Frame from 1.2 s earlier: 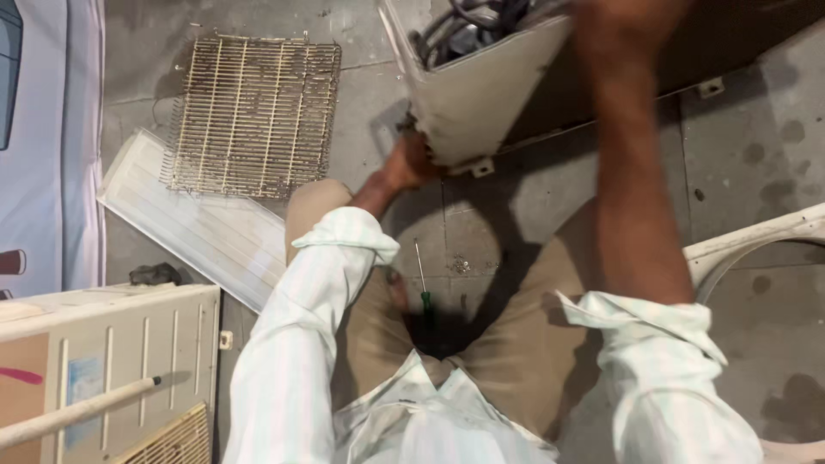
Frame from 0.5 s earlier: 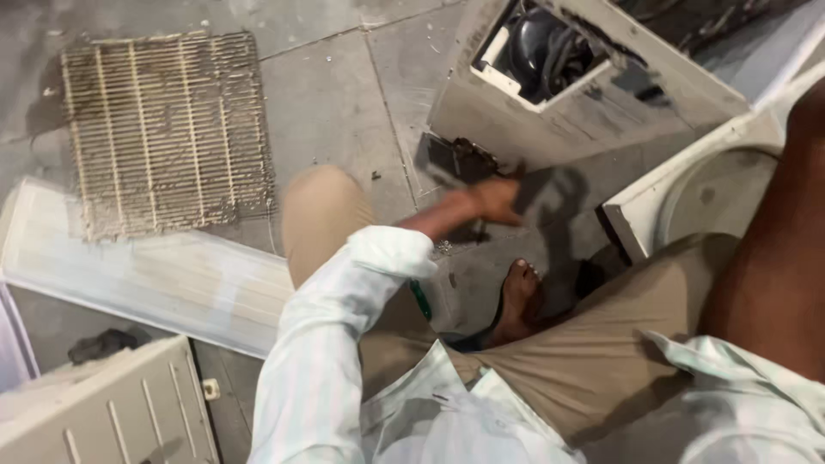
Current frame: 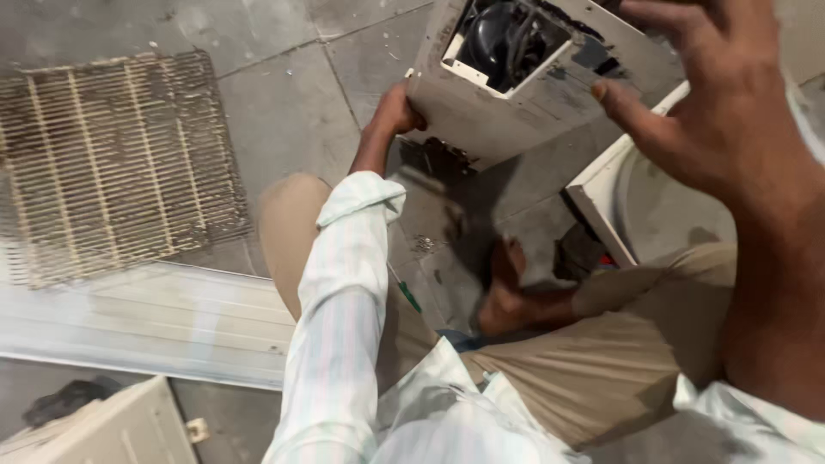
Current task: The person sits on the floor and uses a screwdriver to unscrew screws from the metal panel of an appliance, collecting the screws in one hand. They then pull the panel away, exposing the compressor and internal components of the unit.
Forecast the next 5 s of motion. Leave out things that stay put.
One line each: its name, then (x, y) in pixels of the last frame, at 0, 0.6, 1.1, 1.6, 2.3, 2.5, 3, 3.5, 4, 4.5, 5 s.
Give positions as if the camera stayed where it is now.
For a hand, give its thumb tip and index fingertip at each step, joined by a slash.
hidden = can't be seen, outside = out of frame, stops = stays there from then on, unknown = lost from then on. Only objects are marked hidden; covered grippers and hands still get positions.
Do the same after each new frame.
air conditioner outdoor unit with compressor: (528, 39) (606, 1) (576, 140) stops
beige metal side panel with cutout: (528, 97) (496, 105) (485, 99) (523, 133) (524, 157) (502, 152) (514, 157) (494, 151) (487, 163) (507, 164) (495, 163)
left hand: (429, 126)/(427, 81) (405, 82)/(406, 85) (418, 78)/(426, 77) (437, 115)/(441, 113) (422, 192)/(429, 177) (424, 180)/(433, 169) (424, 180)/(429, 160) (421, 177)/(432, 164) (418, 179)/(426, 169) (440, 178)/(443, 167) (437, 175)/(438, 164)
right hand: (636, 93)/(665, 43) (599, 125)/(641, 35) (613, 86)/(634, 49) (672, 131)/(681, 109) (645, 160)/(690, 142) unknown

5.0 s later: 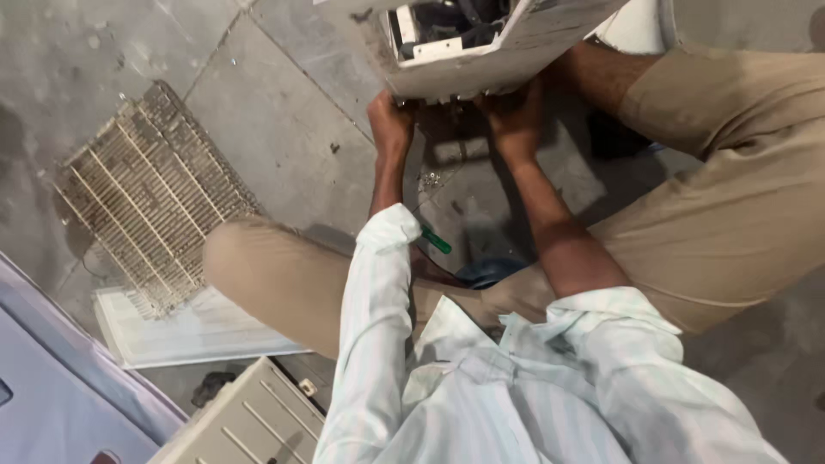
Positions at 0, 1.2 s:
beige metal side panel with cutout: (470, 52) (557, 60)
left hand: (415, 96)/(411, 83) (413, 94)/(428, 87)
right hand: (480, 85)/(515, 53) (479, 102)/(476, 95)

